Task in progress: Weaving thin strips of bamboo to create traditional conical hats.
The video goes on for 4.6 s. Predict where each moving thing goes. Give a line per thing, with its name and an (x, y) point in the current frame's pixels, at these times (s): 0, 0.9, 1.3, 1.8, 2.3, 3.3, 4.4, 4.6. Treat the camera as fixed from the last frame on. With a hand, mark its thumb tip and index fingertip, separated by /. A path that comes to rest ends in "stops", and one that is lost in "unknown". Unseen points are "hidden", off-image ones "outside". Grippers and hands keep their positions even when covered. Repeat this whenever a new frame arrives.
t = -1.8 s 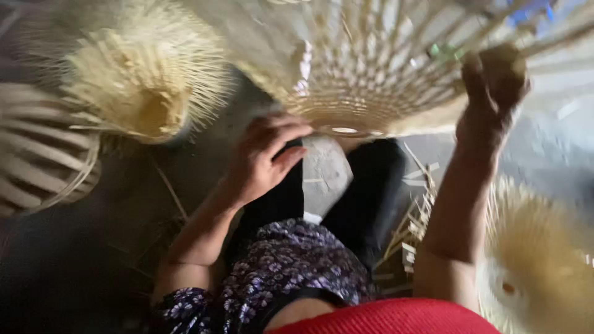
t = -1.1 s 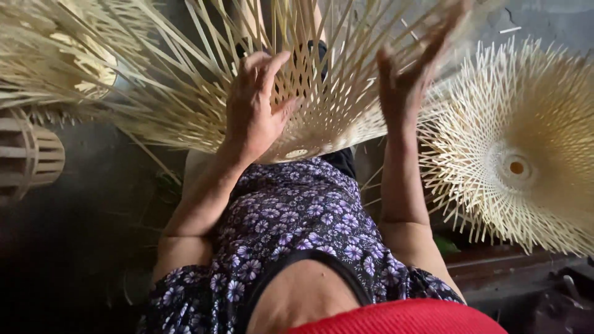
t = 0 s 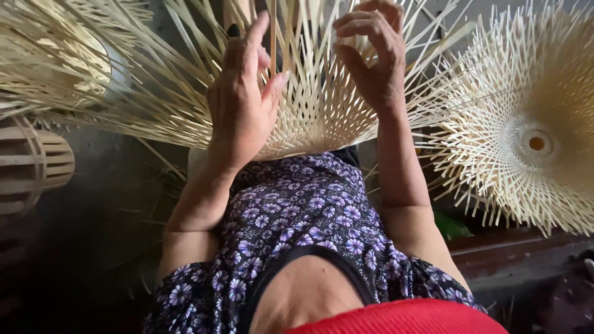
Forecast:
partly woven bamboo hat with long loose strips: (302, 97) (300, 97) (299, 96) (302, 101) (309, 102) stops
left hand: (287, 73)/(262, 21) (282, 66)/(276, 54) (294, 62)/(276, 29) (300, 72)/(272, 26) (306, 77)/(296, 70) (322, 88)/(317, 87) (311, 81)/(301, 74) (306, 80)/(301, 75)
right hand: (339, 42)/(344, 36) (322, 46)/(333, 37) (320, 46)/(329, 40) (310, 53)/(322, 48) (319, 49)/(326, 46) (327, 53)/(330, 42) (328, 57)/(344, 59) (324, 60)/(334, 56)

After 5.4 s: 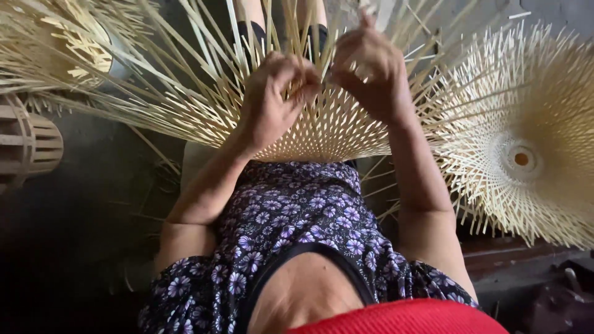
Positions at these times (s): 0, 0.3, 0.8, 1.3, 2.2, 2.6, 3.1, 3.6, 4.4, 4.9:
partly woven bamboo hat with long loose strips: (316, 111) (317, 112) (311, 115) (312, 112) (312, 111) (307, 112) (305, 112) (299, 109) (298, 114) (300, 116)
left hand: (319, 82)/(313, 79) (316, 94)/(316, 95) (303, 83)/(295, 46) (301, 83)/(293, 57) (302, 92)/(296, 82) (300, 90)/(293, 88) (287, 79)/(280, 61) (289, 81)/(280, 80) (299, 79)/(288, 76) (288, 78)/(280, 70)
right hand: (328, 68)/(334, 66) (332, 58)/(335, 53) (318, 62)/(322, 52) (333, 57)/(336, 64) (317, 67)/(319, 60) (318, 75)/(321, 69) (315, 49)/(322, 50) (318, 50)/(319, 50) (300, 71)/(301, 68) (294, 75)/(304, 66)

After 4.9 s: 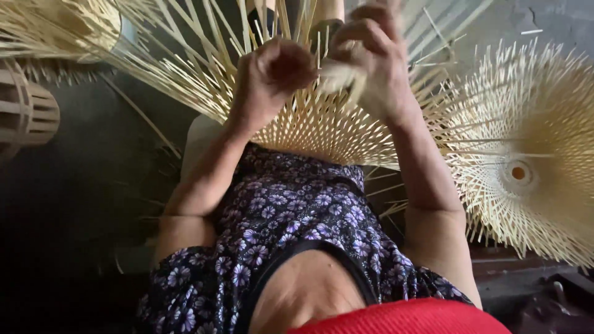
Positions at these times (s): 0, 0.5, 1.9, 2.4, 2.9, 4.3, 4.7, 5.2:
partly woven bamboo hat with long loose strips: (320, 109) (324, 101) (333, 105) (333, 107) (334, 107) (330, 105) (333, 104) (325, 104)
left hand: (313, 69)/(305, 60) (299, 69)/(284, 25) (317, 66)/(313, 58) (336, 82)/(328, 72) (326, 81)/(319, 82) (322, 65)/(320, 62) (322, 83)/(320, 84) (315, 65)/(308, 52)
right hand: (320, 66)/(332, 58) (356, 62)/(353, 58) (357, 49)/(362, 50) (366, 63)/(353, 52) (344, 54)/(357, 29) (339, 65)/(346, 46) (359, 50)/(357, 29) (324, 62)/(335, 47)

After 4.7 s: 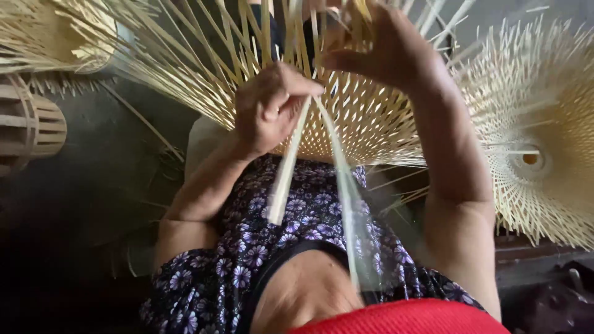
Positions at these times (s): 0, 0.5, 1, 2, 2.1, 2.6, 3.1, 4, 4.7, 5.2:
partly woven bamboo hat with long loose strips: (329, 107) (320, 108) (327, 104) (342, 100) (342, 101) (353, 105) (346, 108) (339, 110) (342, 113) (338, 111)
left hand: (315, 87)/(313, 88) (308, 69)/(299, 58) (308, 82)/(307, 88) (331, 100)/(326, 55) (326, 79)/(329, 53) (352, 92)/(351, 89) (342, 86)/(339, 85) (341, 86)/(334, 65) (350, 93)/(352, 91) (338, 66)/(338, 58)
right hand: (353, 50)/(350, 30) (317, 66)/(326, 50) (314, 63)/(322, 39) (373, 58)/(378, 57) (374, 58)/(375, 61) (367, 69)/(370, 51) (367, 60)/(383, 36) (360, 55)/(356, 45) (354, 78)/(361, 54) (360, 77)/(372, 64)

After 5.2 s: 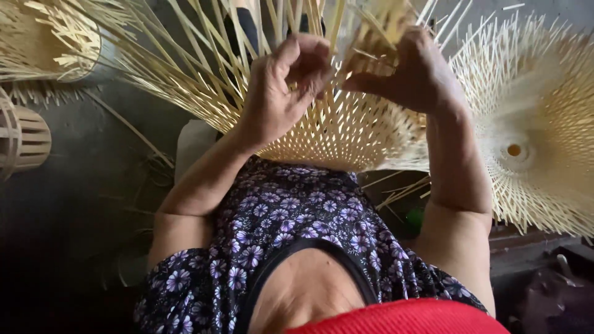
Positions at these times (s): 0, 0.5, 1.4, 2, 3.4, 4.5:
partly woven bamboo hat with long loose strips: (329, 111) (327, 110) (331, 98) (330, 102) (321, 111) (357, 113)
left hand: (328, 67)/(328, 58) (330, 76)/(324, 73) (318, 73)/(315, 37) (323, 85)/(321, 46) (328, 73)/(318, 69) (347, 145)/(361, 108)
right hand: (350, 77)/(362, 64) (353, 80)/(359, 38) (368, 47)/(365, 20) (353, 57)/(361, 49) (341, 70)/(355, 59) (374, 56)/(374, 18)

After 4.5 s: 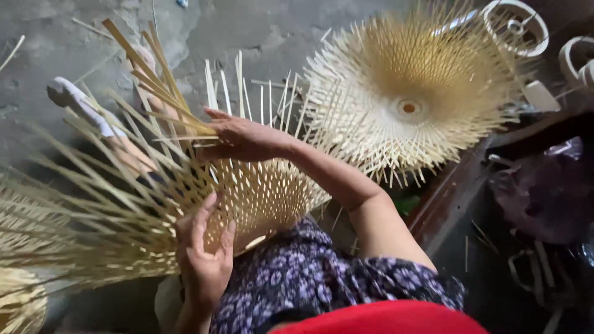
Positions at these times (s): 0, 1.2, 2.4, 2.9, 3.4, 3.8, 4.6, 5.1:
partly woven bamboo hat with long loose strips: (227, 195) (174, 216) (174, 219) (179, 219) (179, 219) (182, 217) (175, 219) (157, 251)
left hand: (232, 225)/(212, 199) (162, 216)/(130, 207) (146, 205)/(119, 193) (157, 201)/(141, 200) (161, 203)/(153, 208) (165, 202)/(159, 204) (176, 202)/(175, 202) (169, 202)/(156, 205)
right hand: (212, 150)/(194, 127) (206, 149)/(189, 144) (183, 177)/(185, 173) (178, 184)/(181, 179) (180, 182)/(176, 175) (184, 178)/(176, 168) (180, 178)/(175, 156) (166, 187)/(157, 173)

